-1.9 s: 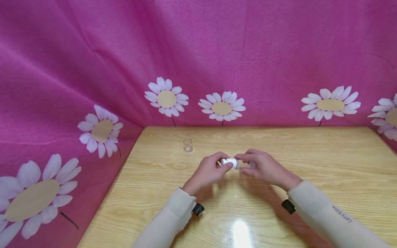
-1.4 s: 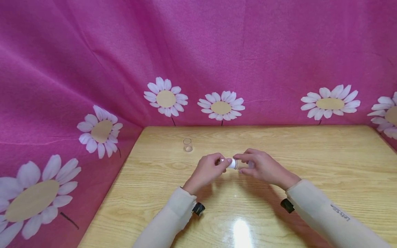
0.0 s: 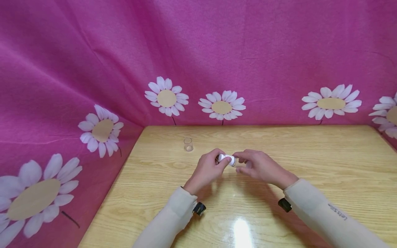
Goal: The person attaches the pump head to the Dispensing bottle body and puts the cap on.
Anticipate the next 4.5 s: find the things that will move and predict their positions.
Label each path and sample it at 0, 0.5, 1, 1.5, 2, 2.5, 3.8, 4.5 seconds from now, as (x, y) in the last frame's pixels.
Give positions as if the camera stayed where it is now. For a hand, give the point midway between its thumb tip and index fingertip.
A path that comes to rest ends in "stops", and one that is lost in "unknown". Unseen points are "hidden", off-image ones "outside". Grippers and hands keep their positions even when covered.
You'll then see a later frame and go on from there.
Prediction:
clear dispensing bottle body: (243, 163) (242, 165) (242, 165) (238, 154) (238, 148) (236, 147) stops
white pump head: (228, 160) (228, 160) (233, 151) (234, 141) (237, 136) stops
left hand: (230, 157) (230, 158) (229, 157) (230, 160) (226, 161) (221, 158) (192, 138) (192, 143)
right hand: (235, 162) (233, 163) (236, 157) (235, 146) (236, 141) (234, 140) stops

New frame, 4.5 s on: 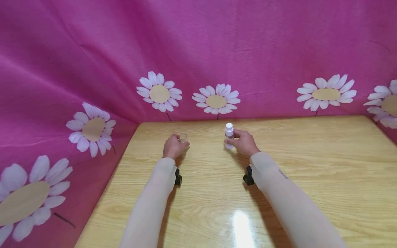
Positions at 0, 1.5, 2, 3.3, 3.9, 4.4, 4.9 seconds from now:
clear plastic cap: (184, 139) (187, 137) (194, 135) (202, 133) (206, 129) (217, 119) (224, 121)
left hand: (187, 140) (194, 137) (200, 137) (206, 132) (210, 127) (220, 117) (229, 119)

